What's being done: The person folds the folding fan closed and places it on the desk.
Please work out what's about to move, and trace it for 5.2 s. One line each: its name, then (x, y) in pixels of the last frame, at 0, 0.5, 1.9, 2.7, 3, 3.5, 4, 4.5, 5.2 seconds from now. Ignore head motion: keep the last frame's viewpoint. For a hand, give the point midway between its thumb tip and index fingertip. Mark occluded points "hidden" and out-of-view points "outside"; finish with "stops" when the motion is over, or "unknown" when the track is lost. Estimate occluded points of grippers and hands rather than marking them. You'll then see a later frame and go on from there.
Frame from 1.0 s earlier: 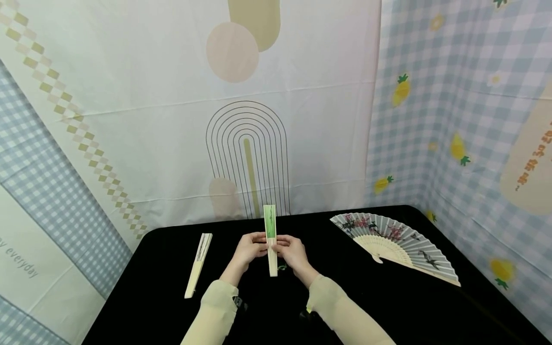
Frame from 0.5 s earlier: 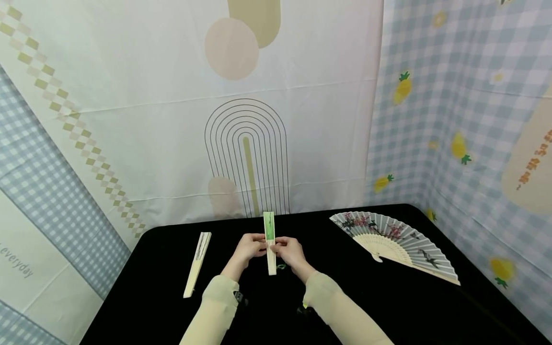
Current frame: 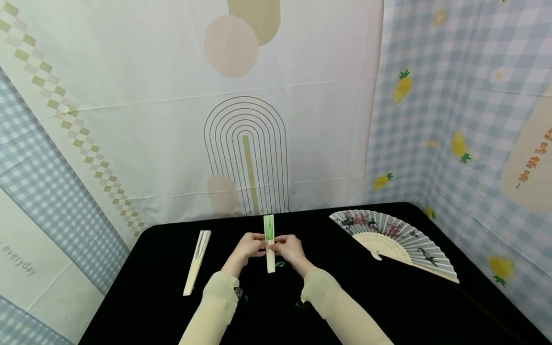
white folding fan with blossoms and birds: (389, 238) (389, 238) (389, 238) (389, 238) (389, 238) (389, 238) (389, 233) (385, 218) (357, 203)
left hand: (270, 239) (270, 240) (304, 229) (337, 238) (345, 240) (345, 243) (343, 242) (342, 240) (321, 209)
right hand: (273, 242) (274, 243) (347, 245) (385, 261) (394, 256) (394, 256) (400, 255) (394, 246) (369, 231)

